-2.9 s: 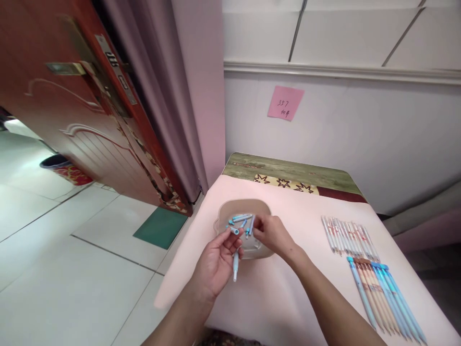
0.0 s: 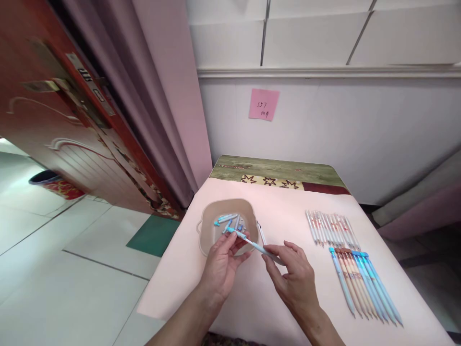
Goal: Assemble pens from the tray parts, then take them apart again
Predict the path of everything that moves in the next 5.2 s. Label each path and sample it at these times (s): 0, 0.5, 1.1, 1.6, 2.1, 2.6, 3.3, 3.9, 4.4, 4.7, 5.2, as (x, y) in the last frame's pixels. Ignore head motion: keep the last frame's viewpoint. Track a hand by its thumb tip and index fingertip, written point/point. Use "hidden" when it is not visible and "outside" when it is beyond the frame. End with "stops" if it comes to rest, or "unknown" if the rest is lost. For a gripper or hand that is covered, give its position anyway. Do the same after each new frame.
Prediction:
light blue pen barrel: (268, 254) (272, 262) (280, 279) (281, 292) (272, 308) (262, 335) (265, 316) (276, 295) (277, 312) (271, 323) (268, 326)
blue patterned upper pen tube: (234, 232) (235, 233) (243, 245) (255, 257) (246, 262) (241, 275) (251, 271) (267, 258) (264, 267) (258, 273) (256, 274)
small blue pen topper: hidden hidden hidden hidden hidden hidden hidden hidden (241, 229) (245, 246) (249, 255)
left hand: (238, 232)/(239, 233) (239, 235)/(240, 233) (255, 253)/(248, 246) (268, 270)/(266, 267) (257, 276)/(256, 270) (250, 290)/(249, 285) (255, 283)/(252, 276) (231, 237)/(235, 235) (245, 239)/(244, 228) (251, 262)/(249, 247) (254, 273)/(252, 255)
right hand: (267, 256)/(265, 252) (269, 261)/(267, 258) (274, 271)/(274, 268) (281, 283)/(275, 286) (275, 295)/(269, 305) (267, 305)/(254, 325) (262, 306)/(255, 312) (275, 293)/(266, 287) (274, 307)/(267, 303) (270, 319)/(266, 319) (268, 319)/(265, 316)

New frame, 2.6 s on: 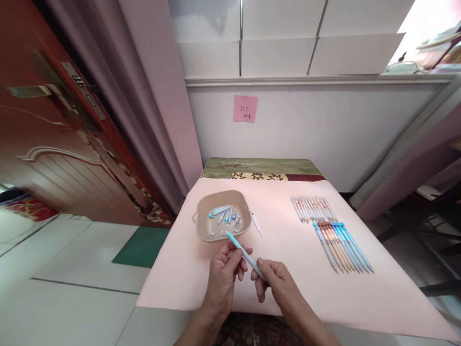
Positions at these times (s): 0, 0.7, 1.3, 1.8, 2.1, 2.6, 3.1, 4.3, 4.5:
light blue pen barrel: (254, 266) (256, 258) (267, 250) (267, 259) (262, 262) (260, 267) (286, 259) (316, 244) (316, 244)
blue patterned upper pen tube: (236, 243) (245, 241) (258, 232) (256, 239) (251, 242) (249, 244) (272, 236) (315, 232) (315, 232)
small blue pen topper: hidden hidden hidden (233, 214) (239, 224) (242, 229) (266, 223) (311, 224) (311, 224)
left hand: (244, 249)/(243, 248) (248, 245)/(245, 244) (225, 224)/(229, 221) (237, 217)/(236, 209) (243, 228)/(241, 219) (246, 234)/(244, 224) (252, 234)/(247, 221) (239, 250)/(239, 250) (235, 249)/(236, 249)
right hand: (259, 258)/(250, 280) (256, 263)/(251, 274) (267, 257)/(260, 257) (266, 265)/(261, 267) (263, 271)/(261, 276) (262, 273)/(260, 275) (287, 265)/(286, 262) (302, 244)/(304, 245) (273, 239)/(275, 244)

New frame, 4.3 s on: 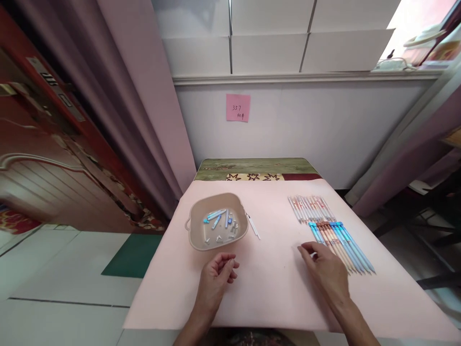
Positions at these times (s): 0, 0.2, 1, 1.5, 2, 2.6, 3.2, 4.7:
light blue pen barrel: (215, 212) (215, 212) (209, 208) (206, 205) (164, 236) (173, 237) (174, 238) (158, 256)
left hand: (236, 260)/(235, 259) (232, 259)/(232, 259) (181, 252)/(186, 250) (181, 238)/(183, 234) (168, 235)/(170, 233) (178, 236)/(179, 233) (179, 236)/(182, 233) (184, 241)/(186, 244)
right hand: (302, 248)/(304, 249) (272, 245)/(274, 250) (223, 211)/(220, 212) (218, 211)/(217, 212) (211, 213)/(210, 215) (228, 221)/(225, 224) (209, 234)/(207, 236) (216, 229)/(213, 231)

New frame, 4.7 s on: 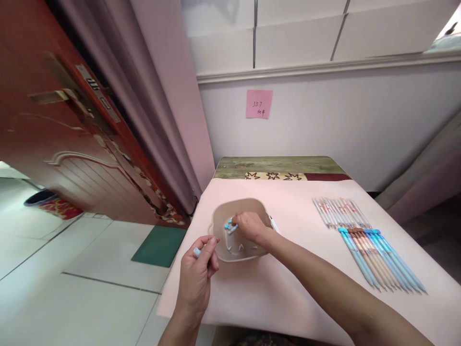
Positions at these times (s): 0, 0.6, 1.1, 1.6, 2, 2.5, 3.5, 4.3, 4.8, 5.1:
light blue pen barrel: (197, 253) (201, 237) (199, 247) (197, 248) (197, 249) (200, 248) (207, 252) (208, 251) (210, 257) (204, 255)
pale blue upper pen tube with darker end: hidden (227, 214) (215, 230) (211, 232) (210, 233) (212, 233) (220, 240) (225, 236) (227, 241) (218, 239)
tiny metal pen spring: hidden hidden hidden hidden hidden hidden (246, 225) (256, 224) (262, 222) (260, 220)
left hand: (217, 239)/(218, 242) (215, 227)/(219, 222) (219, 236)/(218, 233) (215, 238)/(214, 235) (215, 238)/(213, 236) (218, 238)/(215, 236) (223, 240)/(224, 238) (230, 245)/(224, 239) (229, 249)/(224, 243) (224, 246)/(219, 243)
right hand: (240, 227)/(237, 229) (229, 217)/(225, 209) (249, 213)/(247, 211) (252, 218)/(248, 215) (256, 222)/(254, 223) unknown

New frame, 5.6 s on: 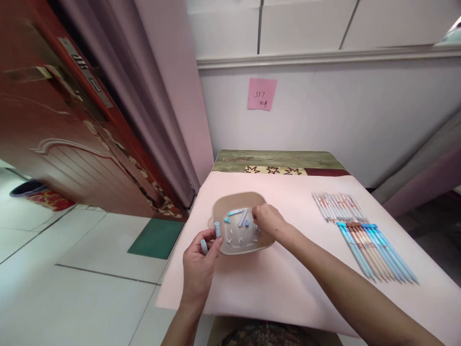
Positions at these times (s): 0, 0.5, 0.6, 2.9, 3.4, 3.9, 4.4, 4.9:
light blue pen barrel: (204, 246) (201, 247) (201, 247) (215, 253) (211, 245) (206, 227) (208, 215) (217, 209)
pale blue upper pen tube with darker end: (218, 230) (215, 229) (215, 231) (228, 232) (221, 230) (215, 214) (218, 205) (227, 197)
beige plastic parts tray: (242, 223) (242, 223) (242, 223) (242, 223) (242, 223) (242, 223) (242, 223) (255, 208)
thin white pen refill: hidden hidden hidden (277, 222) (277, 222) (277, 222) (284, 204) (300, 181)
left hand: (224, 237)/(219, 234) (221, 237)/(217, 235) (220, 238)/(216, 235) (234, 241)/(228, 235) (227, 236)/(223, 233) (222, 218)/(216, 217) (223, 209)/(219, 208) (231, 202)/(228, 201)

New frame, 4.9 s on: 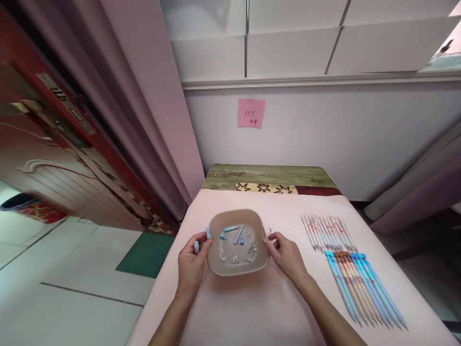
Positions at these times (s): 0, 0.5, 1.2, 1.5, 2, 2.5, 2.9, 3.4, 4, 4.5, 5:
light blue pen barrel: (197, 247) (196, 244) (199, 248) (199, 248) (200, 249) (206, 250) (205, 250) (205, 250) (218, 255) (214, 252) (221, 257)
pale blue upper pen tube with darker end: (208, 233) (208, 231) (211, 234) (211, 235) (212, 236) (218, 236) (217, 237) (217, 236) (234, 246) (231, 249) (236, 247)
left hand: (211, 240)/(209, 235) (211, 236)/(210, 230) (217, 241)/(213, 239) (217, 241)/(214, 240) (218, 243)/(215, 241) (224, 243)/(220, 242) (223, 244)/(219, 243) (224, 243)/(220, 243) (236, 251)/(234, 249) (231, 247)/(235, 241) (235, 254)/(237, 248)
right hand: (267, 239)/(269, 243) (272, 232)/(272, 228) (250, 246)/(248, 246) (253, 235)/(252, 235) (249, 253)/(248, 251) (254, 233)/(251, 237) (252, 252)/(249, 244) (236, 261)/(237, 260) (246, 238)/(243, 239) (250, 235)/(250, 237) (246, 238)/(241, 238)

